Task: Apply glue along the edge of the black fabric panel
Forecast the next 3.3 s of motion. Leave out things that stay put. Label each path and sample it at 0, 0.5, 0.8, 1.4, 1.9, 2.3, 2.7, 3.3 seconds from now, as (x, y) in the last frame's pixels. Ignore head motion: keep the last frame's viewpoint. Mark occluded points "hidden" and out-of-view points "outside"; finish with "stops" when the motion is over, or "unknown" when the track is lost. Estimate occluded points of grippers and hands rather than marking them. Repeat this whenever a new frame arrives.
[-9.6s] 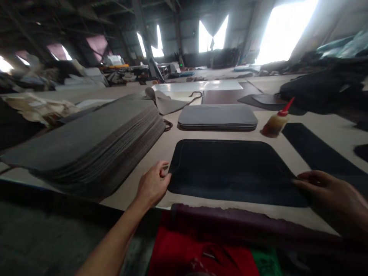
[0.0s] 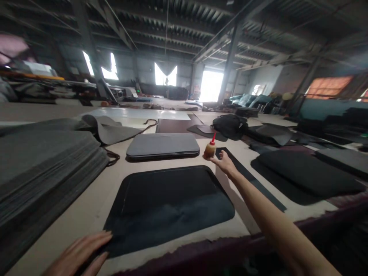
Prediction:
glue bottle with red nozzle: (210, 150) (200, 162) (192, 173) (161, 212) (142, 225) (135, 228) (127, 228) (122, 227)

